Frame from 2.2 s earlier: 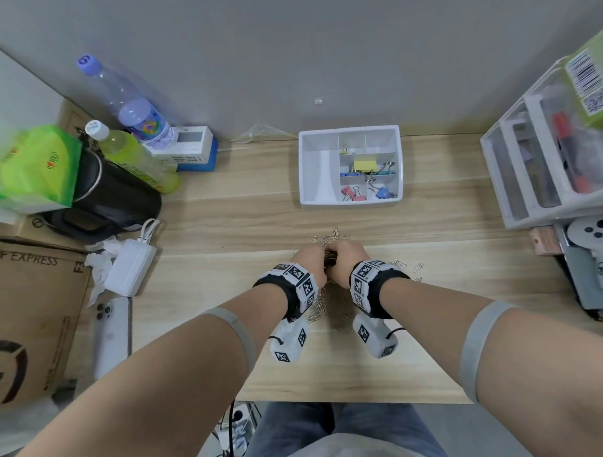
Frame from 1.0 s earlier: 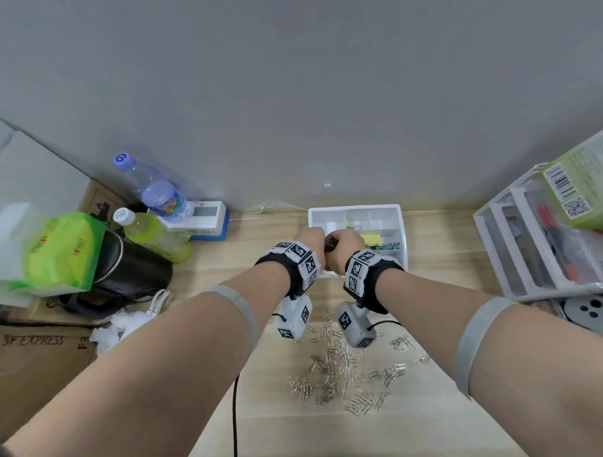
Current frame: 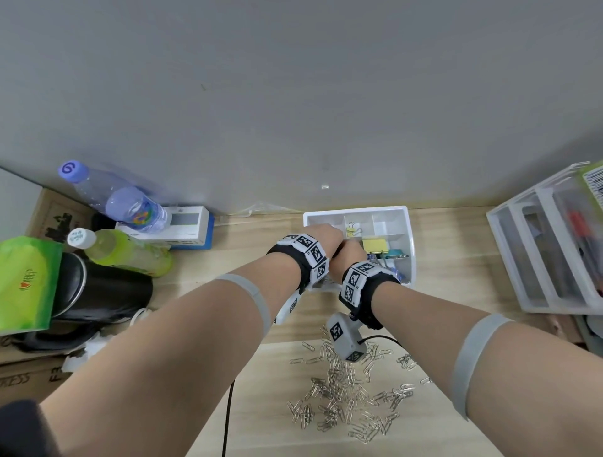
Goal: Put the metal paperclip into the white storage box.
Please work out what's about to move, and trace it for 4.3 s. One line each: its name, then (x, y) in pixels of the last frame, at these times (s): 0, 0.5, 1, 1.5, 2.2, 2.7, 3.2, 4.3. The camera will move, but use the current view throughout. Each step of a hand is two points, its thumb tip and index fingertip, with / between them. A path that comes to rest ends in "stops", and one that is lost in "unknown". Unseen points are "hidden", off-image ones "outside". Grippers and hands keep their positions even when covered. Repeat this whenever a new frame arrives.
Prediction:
bunch of metal paperclips: (341, 391) (341, 391) (341, 391) (341, 391) (354, 390) (389, 376) (373, 392) (341, 390)
left hand: (324, 252)/(328, 249) (328, 254)/(330, 252) (318, 297)/(316, 304) (320, 376)/(320, 346) (345, 381)/(350, 359) (393, 389)/(398, 353) (367, 379)/(370, 368) (314, 418)/(322, 379)
right hand: (335, 256)/(334, 261) (333, 267)/(332, 272) (333, 306)/(330, 314) (334, 367)/(329, 342) (361, 393)/(357, 377) (414, 386)/(423, 362) (416, 396)/(421, 361) (357, 416)/(349, 367)

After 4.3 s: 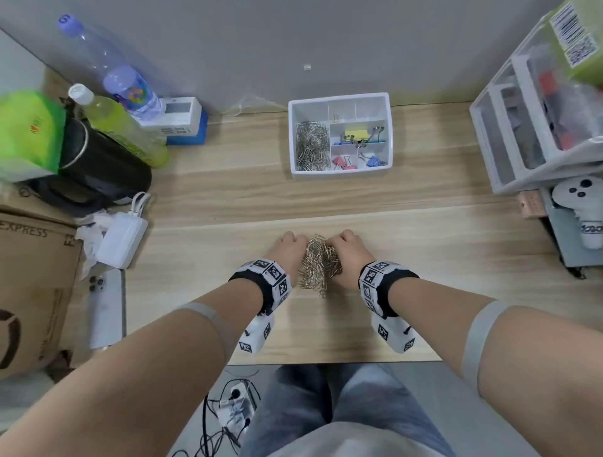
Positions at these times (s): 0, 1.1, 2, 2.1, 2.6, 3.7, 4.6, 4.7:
bunch of metal paperclips: (318, 263) (310, 264) (317, 264) (315, 263) (312, 264) (315, 260) (312, 230) (311, 231)
left hand: (292, 278)/(301, 248) (266, 269)/(268, 239) (304, 302)/(297, 252) (298, 299)/(294, 249) (295, 301)/(294, 248) (302, 271)/(309, 250) (297, 232)/(301, 232) (296, 233)/(300, 233)
right hand: (330, 278)/(326, 242) (340, 273)/(343, 233) (320, 292)/(322, 237) (333, 271)/(339, 237) (329, 255)/(331, 267) (317, 270)/(309, 251) (312, 237)/(310, 234) (310, 237)/(309, 235)

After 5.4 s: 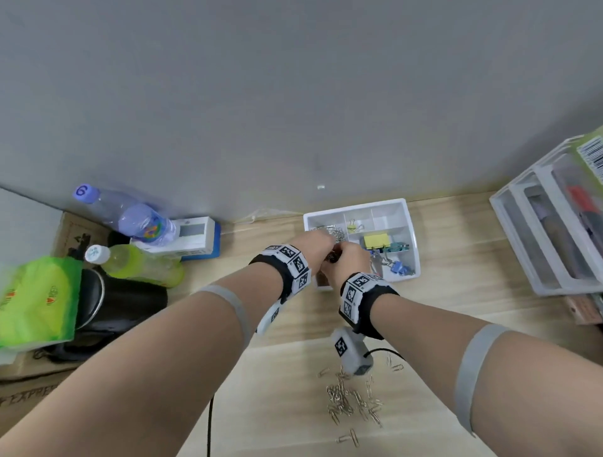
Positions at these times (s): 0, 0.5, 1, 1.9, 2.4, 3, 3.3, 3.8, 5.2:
left hand: (316, 253)/(325, 250) (324, 251)/(329, 248) (317, 290)/(319, 281) (339, 412)/(343, 381) (338, 454)/(330, 389) (325, 428)/(318, 393) (332, 410)/(335, 404) (327, 413)/(325, 416) (329, 399)/(338, 402)
right hand: (324, 262)/(326, 259) (328, 261)/(324, 261) (345, 288)/(338, 283) (386, 390)/(364, 376) (374, 418)/(355, 376) (357, 456)/(345, 379) (350, 421)/(343, 378) (354, 413)/(338, 372) (347, 396)/(338, 394)

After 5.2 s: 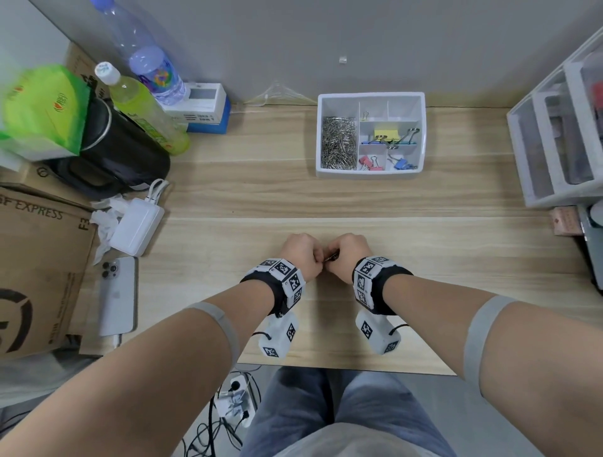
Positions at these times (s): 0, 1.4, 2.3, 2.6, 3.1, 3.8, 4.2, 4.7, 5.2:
small bunch of metal paperclips: (329, 256) (335, 142) hidden hidden hidden hidden hidden hidden hidden
left hand: (314, 260)/(321, 265) (330, 154)/(333, 148) (307, 243)/(315, 230) (314, 268)/(330, 254) (311, 273)/(328, 265) (311, 287)/(319, 266) (311, 287)/(317, 265) (304, 279)/(311, 268) (314, 279)/(321, 285)
right hand: (330, 262)/(322, 261) (341, 144)/(330, 145) (356, 240)/(349, 239) (360, 277)/(359, 272) (356, 281)/(356, 277) (341, 285)/(340, 279) (342, 280)/(335, 278) (332, 296)/(329, 259) (331, 279)/(322, 275)

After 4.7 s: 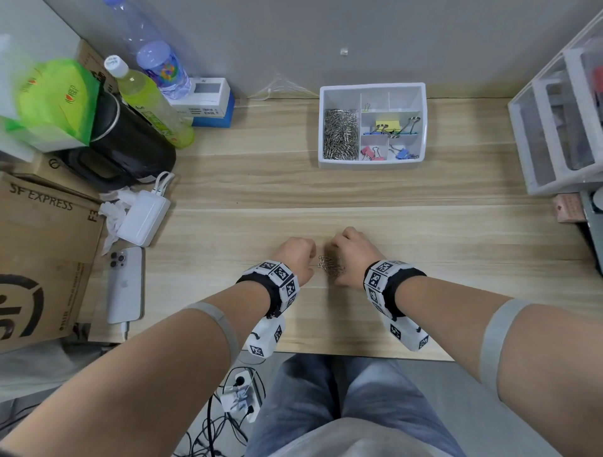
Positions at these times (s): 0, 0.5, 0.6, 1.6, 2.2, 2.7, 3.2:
few metal paperclips: (329, 264) (330, 261) (328, 262) (322, 260) (351, 245) (350, 244) (351, 178)
left hand: (307, 267)/(314, 257) (317, 268)/(324, 273) (314, 267)/(321, 274) (310, 264)/(314, 266) (314, 264)/(321, 257) (314, 263)/(330, 257) (328, 183)/(337, 187)
right hand: (335, 284)/(332, 248) (334, 267)/(325, 264) (333, 265)/(324, 264) (333, 264)/(323, 262) (355, 250)/(347, 251) (354, 251)/(345, 250) (354, 192)/(345, 192)

